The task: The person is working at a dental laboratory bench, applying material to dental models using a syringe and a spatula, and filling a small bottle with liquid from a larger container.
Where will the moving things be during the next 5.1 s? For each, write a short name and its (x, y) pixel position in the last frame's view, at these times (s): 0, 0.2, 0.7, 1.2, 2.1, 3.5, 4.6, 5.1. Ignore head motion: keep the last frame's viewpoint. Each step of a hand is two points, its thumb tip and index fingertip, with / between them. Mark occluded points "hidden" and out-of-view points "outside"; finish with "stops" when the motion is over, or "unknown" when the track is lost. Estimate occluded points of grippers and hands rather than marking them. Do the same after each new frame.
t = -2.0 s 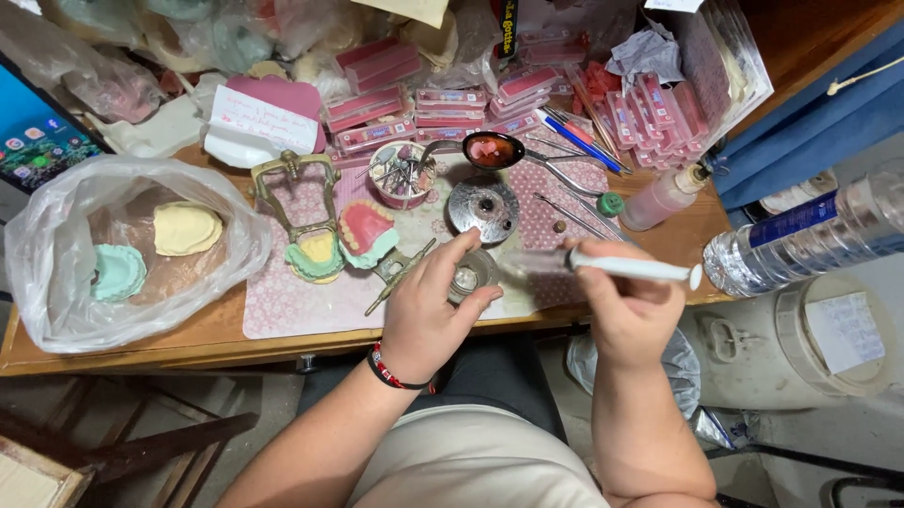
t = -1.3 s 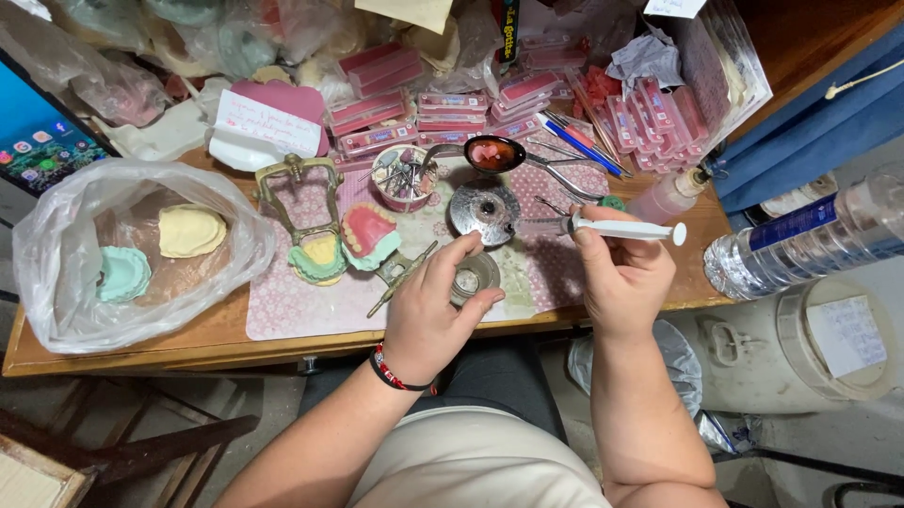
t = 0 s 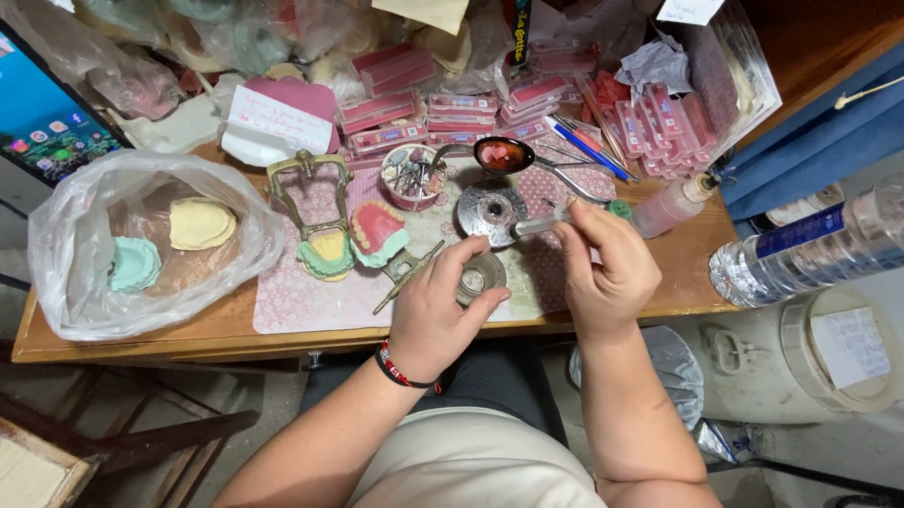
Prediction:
plastic syringe with white plunger: (551, 222) (542, 262) (528, 287) (545, 287) (590, 225) (509, 283) (579, 265) (598, 221)
left hand: (505, 292)/(481, 241) (505, 290)/(490, 245) (495, 290)/(498, 267) (496, 288)/(499, 265) (503, 291)/(478, 236) (492, 290)/(498, 266) (504, 288)/(487, 240) (505, 289)/(484, 238)
right hand: (560, 219)/(578, 204) (551, 269)/(575, 255) (545, 296)/(565, 296) (527, 299)/(553, 266) (584, 227)/(625, 204) (513, 286)/(523, 280) (572, 269)/(615, 248) (597, 220)/(640, 206)

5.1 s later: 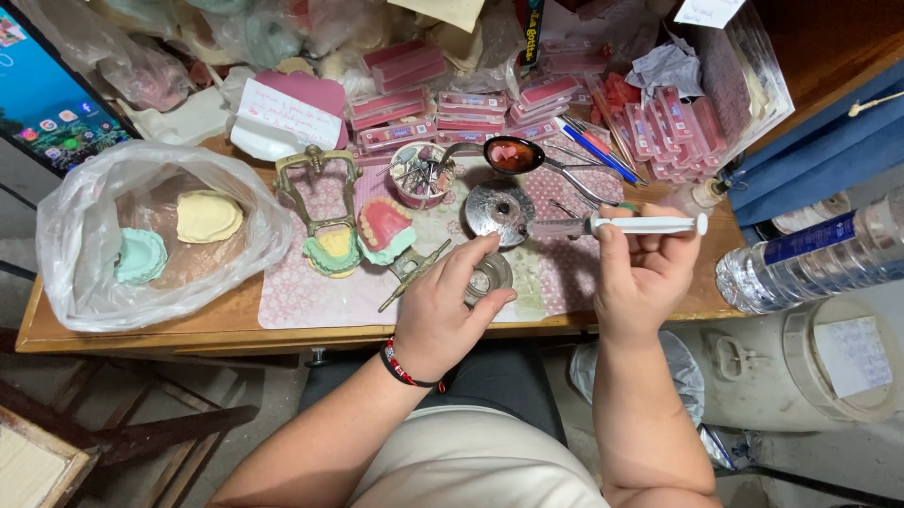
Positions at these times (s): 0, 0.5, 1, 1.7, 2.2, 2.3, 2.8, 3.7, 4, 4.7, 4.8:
plastic syringe with white plunger: (607, 226) (578, 217) (551, 225) (516, 286) (544, 290) (541, 293) (606, 236) (559, 221) (572, 232) (522, 309) (522, 308)
small glass jar: (487, 279) (487, 278) (488, 279) (492, 279) (492, 281) (493, 278) (487, 279) (486, 278) (491, 280) (501, 301) (502, 301)
left hand: (512, 292)/(492, 240) (510, 291)/(491, 237) (511, 291)/(493, 239) (498, 292)/(503, 271) (498, 291)/(502, 271) (497, 292)/(502, 271) (512, 293)/(490, 241) (515, 293)/(488, 240) (516, 296)/(497, 245) (516, 313)/(526, 263) (514, 313)/(527, 264)
right hand: (607, 225)/(651, 211) (577, 225)/(661, 200) (569, 218)/(582, 214) (519, 292)/(529, 286) (551, 310)/(597, 279) (522, 305)/(552, 267) (598, 237)/(637, 226) (568, 218)/(592, 207) (591, 239)/(601, 223) (562, 338)/(549, 331) (565, 337)/(550, 329)

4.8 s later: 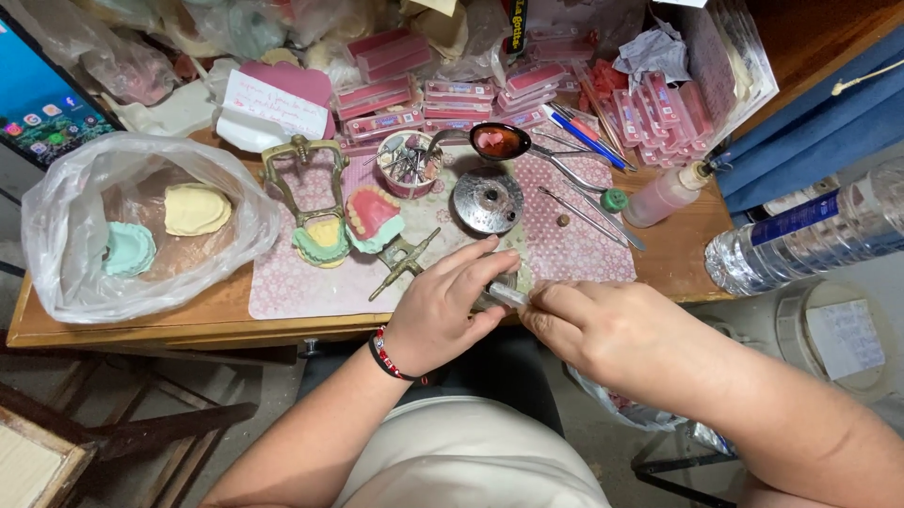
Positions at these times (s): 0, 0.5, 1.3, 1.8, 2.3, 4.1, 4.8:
plastic syringe with white plunger: (510, 296) (514, 297) (572, 218) (554, 210) (517, 282) hidden hidden
small glass jar: (490, 291) (493, 291) (483, 271) (483, 272) (486, 283) hidden hidden
small brass burner cap: (562, 219) (562, 219) (562, 219) (562, 219) (562, 219) (562, 219) (516, 217)
left hand: (503, 302)/(514, 253) (502, 305)/(515, 254) (491, 292)/(487, 226) (489, 295)/(482, 224) (500, 307)/(484, 229) outside (502, 310)/(521, 274)
right hand: (552, 324)/(537, 316) (560, 330)/(539, 315) (592, 221)/(608, 201) (562, 216)/(588, 196) (532, 294)/(552, 285) (598, 214)/(596, 204) (521, 226)/(516, 210)

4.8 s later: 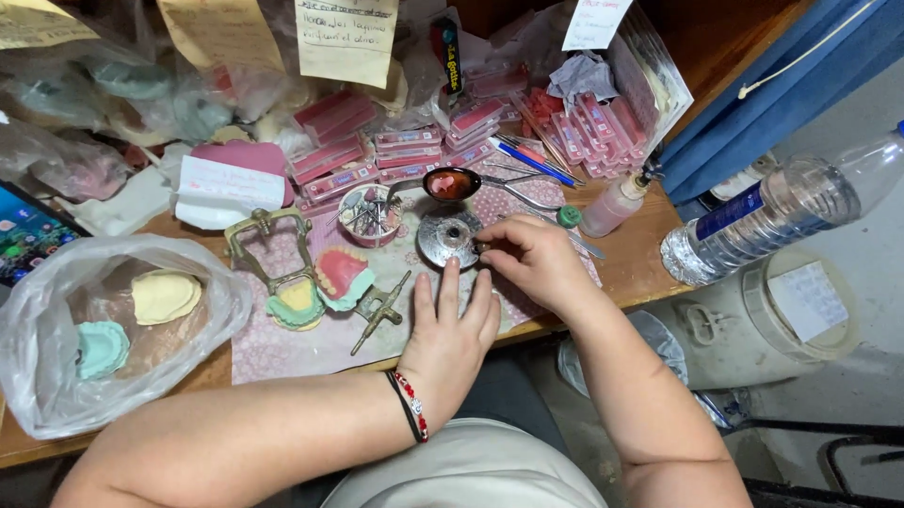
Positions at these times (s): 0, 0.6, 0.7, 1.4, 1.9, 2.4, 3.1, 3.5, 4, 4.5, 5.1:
right hand: (487, 253)/(480, 239) (476, 256)/(475, 247) (472, 259)/(489, 248) (471, 258)/(493, 249) (479, 253)/(493, 246) (479, 258)/(493, 250) (469, 270)/(497, 261) (467, 259)/(495, 266) (470, 256)/(494, 262) (481, 259)/(501, 266) (607, 215)/(657, 186)

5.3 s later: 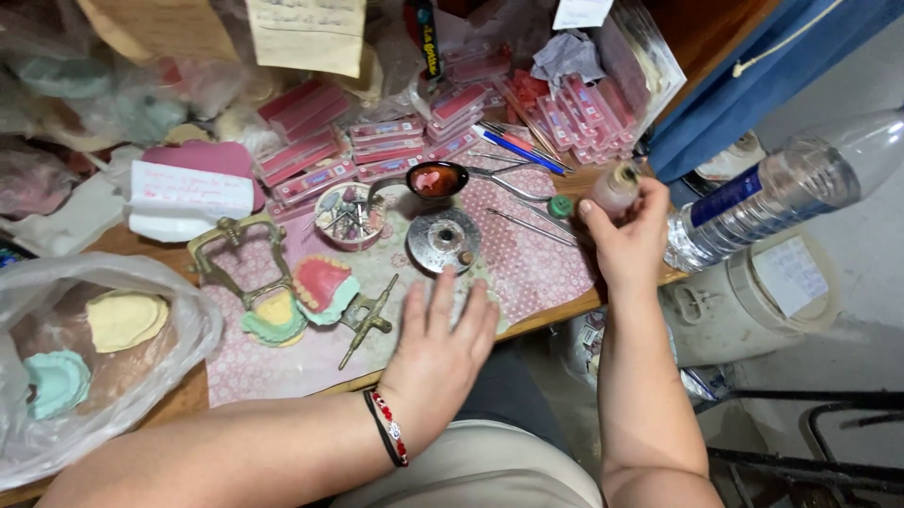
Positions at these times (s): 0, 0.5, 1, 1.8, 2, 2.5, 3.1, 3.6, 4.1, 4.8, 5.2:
small pinkish plastic bottle: (612, 196) (500, 270) (531, 262) (606, 299) (627, 313) (638, 303) (615, 316) (606, 313) (603, 312) (601, 312) (589, 304)
white nozzle cap with wick: (623, 176) (485, 234) (533, 226) (630, 271) (658, 289) (687, 296) (667, 302) (661, 298) (655, 298) (728, 285) (709, 295)
left hand: (478, 354)/(498, 303) (515, 413)/(515, 400) (512, 409)/(503, 407) (603, 333)/(592, 265) (632, 348)/(623, 276) (619, 329)/(629, 272) (640, 344)/(621, 303) (631, 346)/(611, 297) (627, 343)/(609, 295) (628, 338)/(606, 289) (604, 330)/(586, 270)
right hand: (587, 204)/(627, 186) (486, 287)/(503, 251) (523, 279)/(536, 237) (589, 322)/(612, 266) (622, 342)/(638, 282) (644, 308)/(658, 277) (649, 311)/(695, 241) (631, 313)/(703, 219) (634, 314)/(702, 215) (721, 295)/(792, 240) (668, 305)/(753, 230)

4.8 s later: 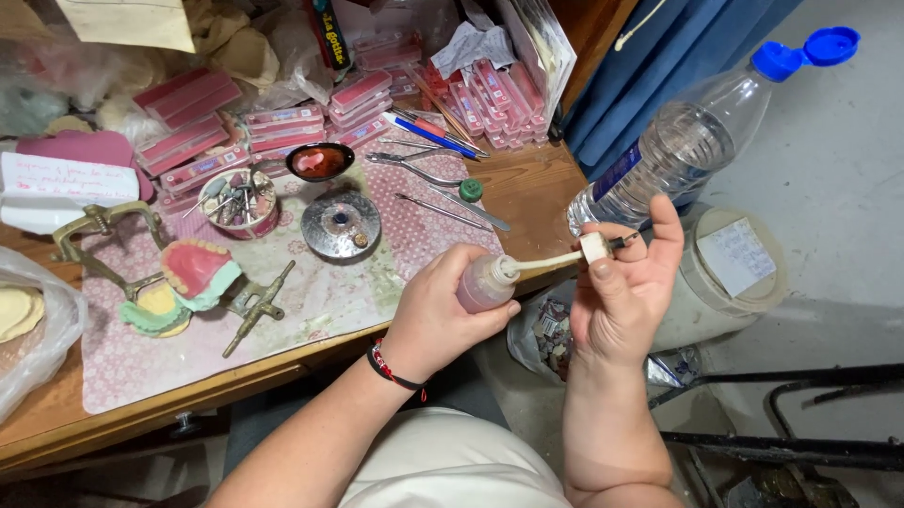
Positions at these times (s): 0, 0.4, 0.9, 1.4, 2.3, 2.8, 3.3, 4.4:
small pinkish plastic bottle: (484, 284) (474, 277) (472, 273) (476, 262) (491, 267) stops
white nozzle cap with wick: (593, 248) (579, 260) (541, 243) (549, 277) stops
large clear bottle with blue flip cap: (667, 155) (667, 155) (667, 155) (673, 158) (675, 267) (717, 256) (733, 232) (736, 228)
left hand: (513, 308)/(493, 262) (492, 303)/(473, 244) (485, 299)/(466, 243) (497, 289)/(480, 233) (497, 292)/(496, 232) (499, 291)/(502, 233) stops
right hand: (596, 261)/(666, 204) (558, 276)/(626, 195) (529, 263)/(570, 185) (615, 159)/(733, 145) (642, 287)/(678, 229) (721, 247)/(679, 222) (732, 211)/(675, 208) (729, 208)/(674, 207)

